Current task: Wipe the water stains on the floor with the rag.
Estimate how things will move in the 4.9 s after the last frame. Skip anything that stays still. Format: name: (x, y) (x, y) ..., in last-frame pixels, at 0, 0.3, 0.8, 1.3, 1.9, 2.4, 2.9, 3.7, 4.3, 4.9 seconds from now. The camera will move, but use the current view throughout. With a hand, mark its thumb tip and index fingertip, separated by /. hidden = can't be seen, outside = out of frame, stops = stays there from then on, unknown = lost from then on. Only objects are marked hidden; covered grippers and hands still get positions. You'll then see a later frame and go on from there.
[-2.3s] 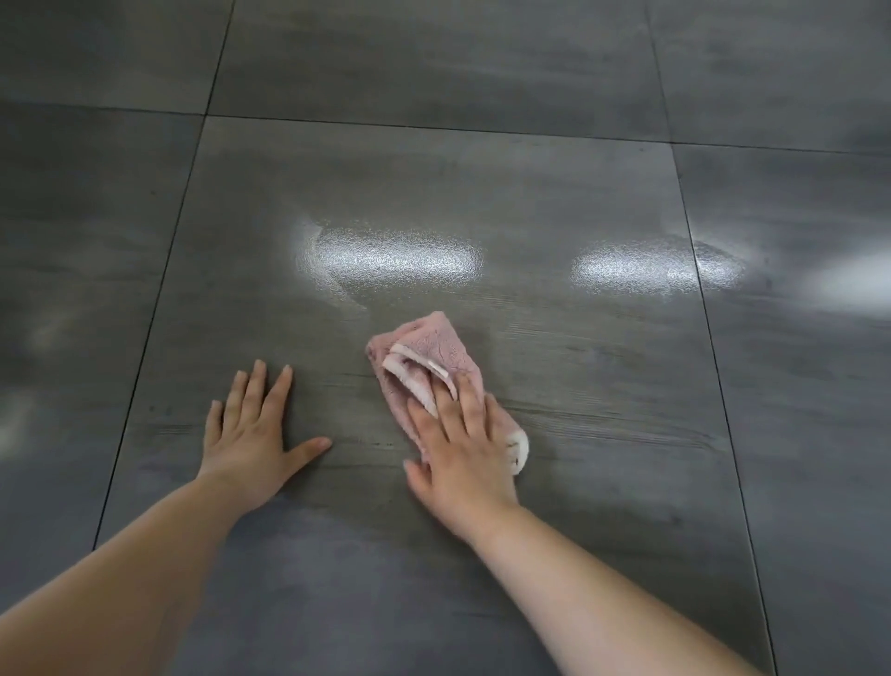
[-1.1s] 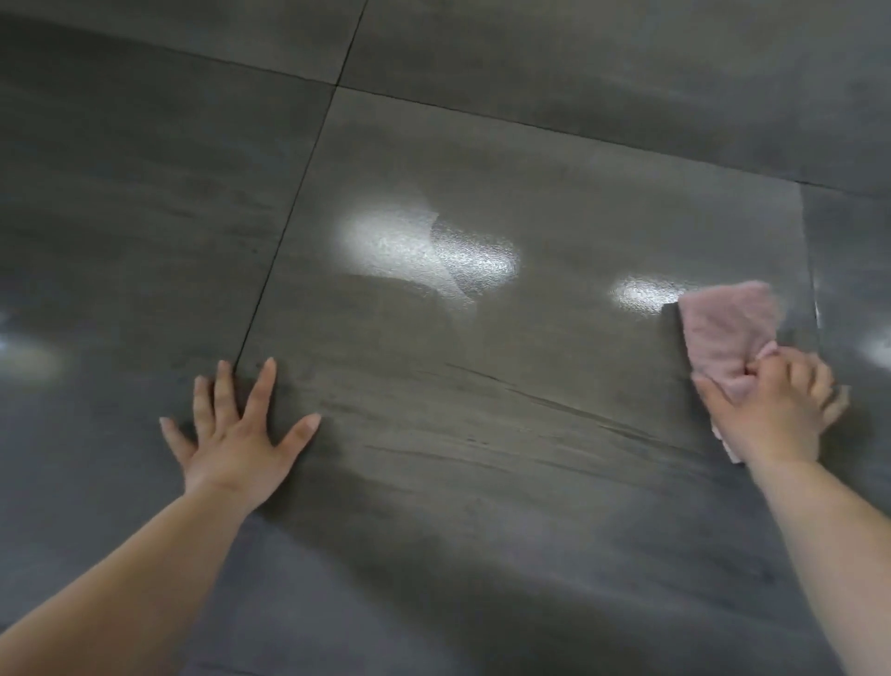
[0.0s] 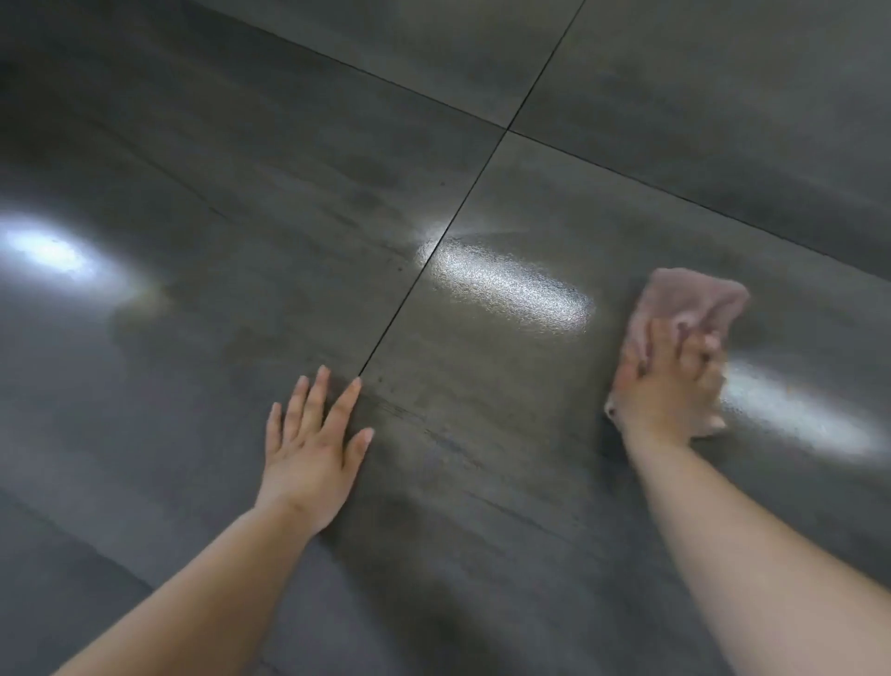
pink rag: (679, 334) (310, 460) (468, 390) outside outside (636, 494) (817, 539) outside hidden hidden
left hand: (364, 412)/(343, 358) (202, 463)/(180, 414) (209, 454)/(180, 407) (459, 430)/(429, 375) (549, 456)/(514, 432) (532, 463)/(506, 424) (537, 453)/(511, 427) (484, 434)/(440, 386) unknown
right hand: (643, 344)/(669, 320) (327, 522)/(312, 493) (440, 446)/(464, 394) (889, 488)/outside outside (626, 554)/(622, 496) (734, 564)/(769, 527) outside unknown

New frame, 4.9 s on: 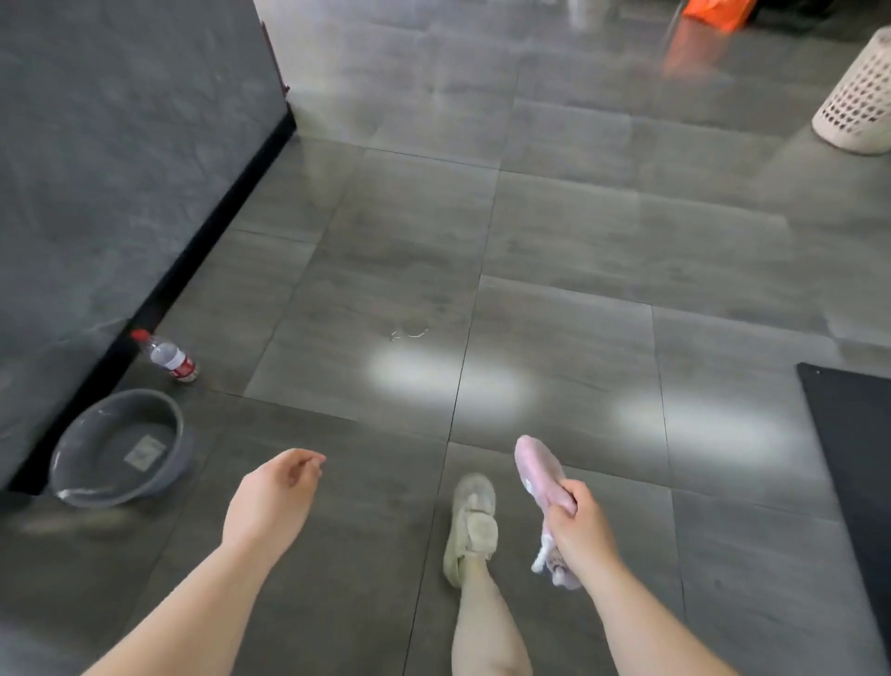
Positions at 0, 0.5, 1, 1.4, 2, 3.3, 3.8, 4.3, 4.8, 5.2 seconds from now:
pink rag: (550, 502) (452, 313) (454, 325) (373, 315) (400, 287) (439, 306) (368, 327) (354, 363) (405, 340) (436, 299)
left hand: (314, 460)/(328, 460) (338, 302)/(342, 306) (349, 337)/(338, 325) (348, 335)/(338, 340) (347, 334)/(338, 337) (319, 349)/(304, 338) (321, 349)/(305, 346) (318, 351)/(304, 348) (336, 357)/(314, 339) (340, 344)/(313, 340)
right hand: (549, 503)/(545, 487) (454, 312)/(455, 307) (454, 323)/(458, 326) (365, 329)/(367, 327) (392, 299)/(396, 285) (423, 318)/(440, 313) (369, 341)/(366, 333) (355, 379)/(349, 365) (390, 357)/(401, 346) (422, 311)/(432, 301)

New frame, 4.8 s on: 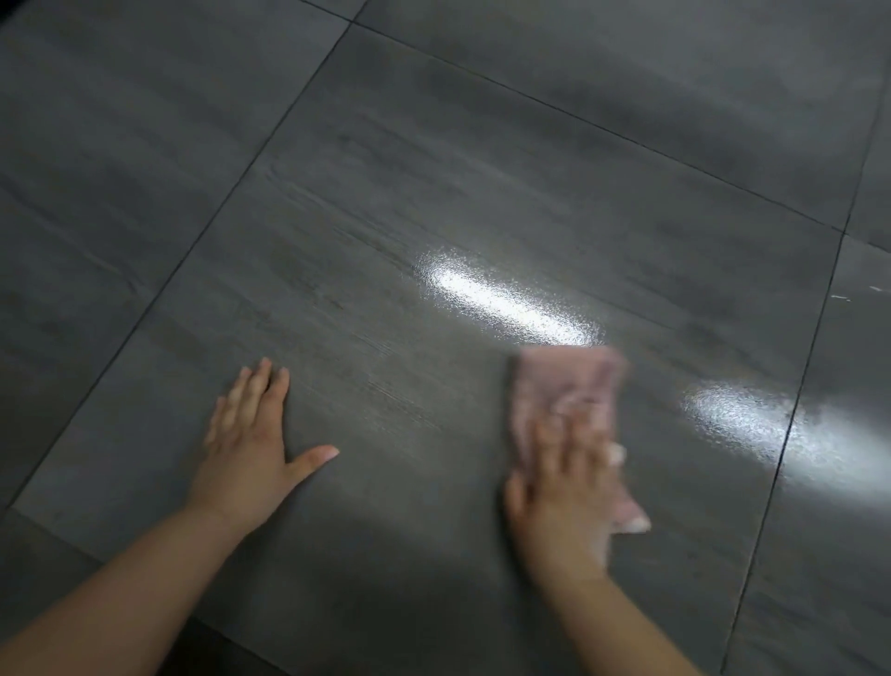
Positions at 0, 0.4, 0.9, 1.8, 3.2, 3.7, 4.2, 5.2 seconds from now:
pink rag: (568, 421) (723, 309) (450, 243) (741, 319) (777, 328) (700, 358) outside (785, 272)
left hand: (340, 434)/(281, 351) (350, 433)/(278, 353) (337, 501)/(285, 423) (359, 462)/(277, 361) (376, 453)/(282, 350) (363, 456)/(288, 359) (500, 278)/(502, 253) (802, 270)/(716, 191)
right hand: (514, 478)/(545, 425) (659, 340)/(684, 301) (443, 298)/(445, 268) (675, 327)/(723, 297) (710, 343)/(769, 304) (672, 418)/(654, 388) outside (804, 327)/(772, 283)

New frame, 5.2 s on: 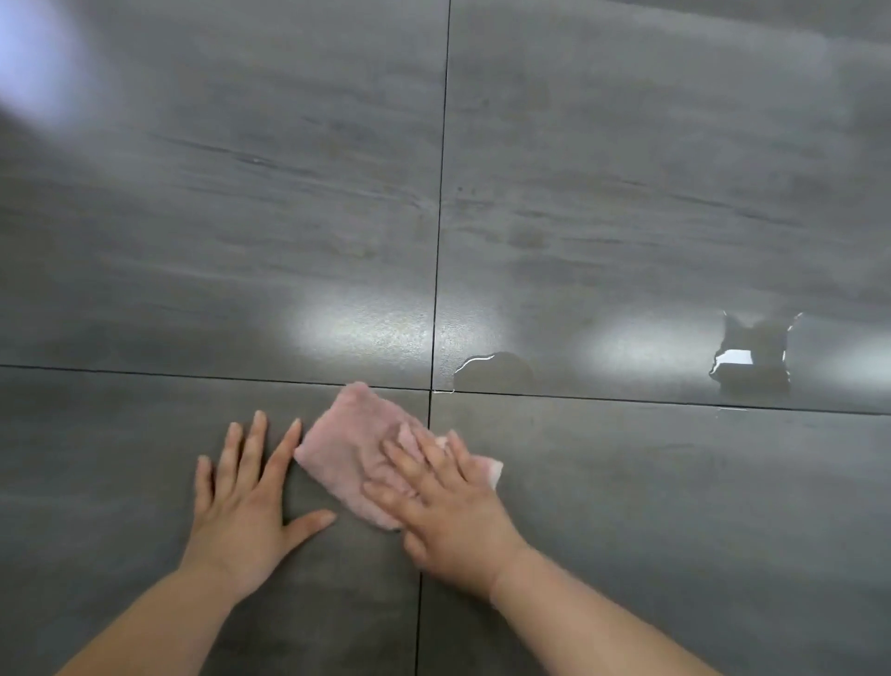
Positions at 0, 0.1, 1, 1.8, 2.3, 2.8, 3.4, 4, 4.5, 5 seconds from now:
pink rag: (383, 457) (418, 364) (499, 401) (349, 315) (401, 304) (485, 365) (487, 415) (427, 384) (538, 371) (860, 297)
left hand: (346, 503)/(269, 405) (350, 493)/(276, 402) (356, 489)/(296, 418) (332, 468)/(287, 455) (357, 501)/(290, 404) (353, 490)/(290, 399) (318, 511)/(279, 405) (299, 520)/(271, 408) (310, 550)/(287, 497) (562, 246)/(565, 242)
right hand: (407, 525)/(372, 476) (440, 425)/(421, 374) (459, 459)/(469, 408) (361, 363)/(345, 321) (401, 357)/(393, 310) (448, 425)/(465, 374) (460, 481)/(471, 424) (400, 447)/(409, 391) (546, 397)/(527, 369) (879, 316)/(836, 299)

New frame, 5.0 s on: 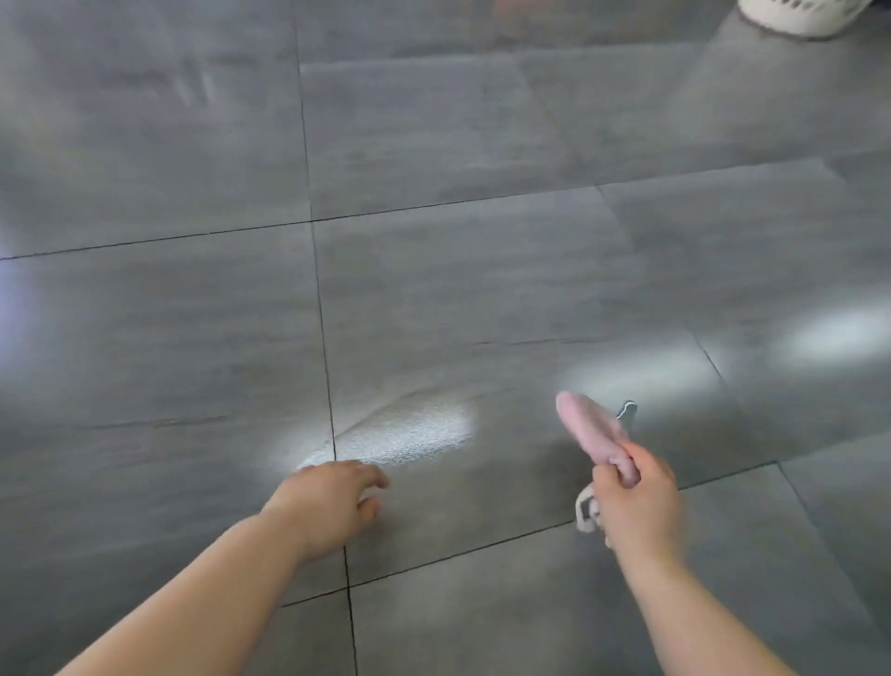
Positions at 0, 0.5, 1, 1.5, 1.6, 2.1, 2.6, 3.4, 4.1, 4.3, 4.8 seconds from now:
pink rag: (599, 449) (732, 472) (550, 414) (547, 443) (558, 443) (540, 487) (655, 445) (437, 368) (473, 441) (574, 478) (528, 462)
left hand: (386, 475)/(399, 456) (506, 431)/(496, 389) (493, 433)/(483, 392) (486, 433)/(478, 390) (485, 433)/(479, 391) (429, 435)/(419, 399) (387, 445)/(367, 416) (377, 453)/(366, 434) (387, 450)/(368, 420) (448, 471)/(437, 459) (467, 457)/(455, 436)
right hand: (603, 470)/(594, 445) (739, 479)/(739, 472) (539, 449)/(532, 423) (540, 481)/(536, 443) (560, 482)/(550, 446) (518, 536)/(525, 487) (610, 470)/(633, 450) (432, 406)/(423, 373) (470, 487)/(463, 448) (589, 525)/(573, 485) (528, 507)/(521, 466)

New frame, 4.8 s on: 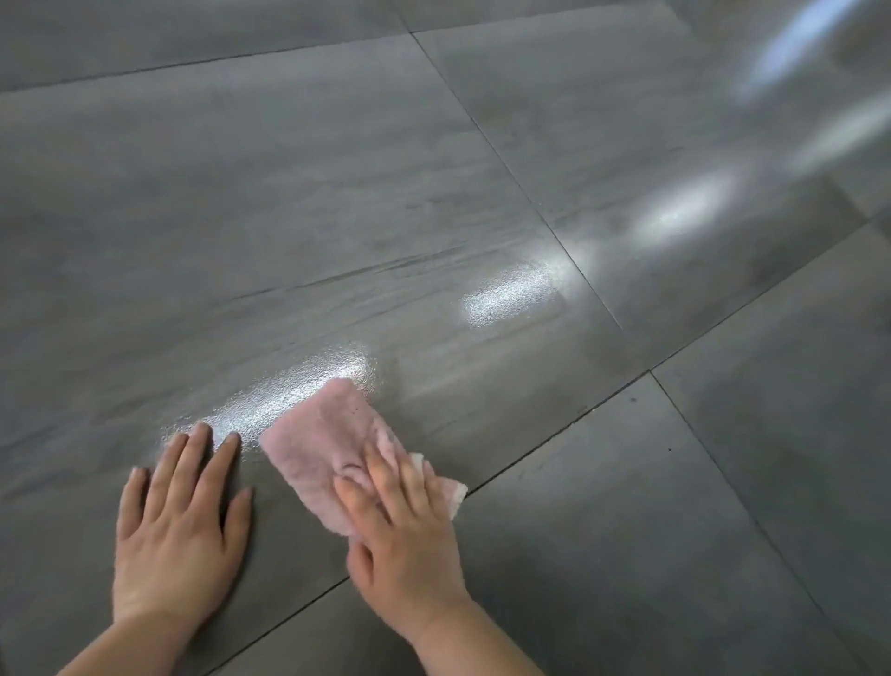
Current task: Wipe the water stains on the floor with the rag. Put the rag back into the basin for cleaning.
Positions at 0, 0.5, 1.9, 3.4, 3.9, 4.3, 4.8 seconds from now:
pink rag: (351, 460) (498, 385) (443, 339) hidden hidden hidden hidden
left hand: (248, 483)/(238, 444) (276, 413)/(253, 387) (275, 287)/(258, 243) unknown
right hand: (356, 529)/(342, 469) (488, 447)/(484, 400) (446, 391)/(436, 348) unknown

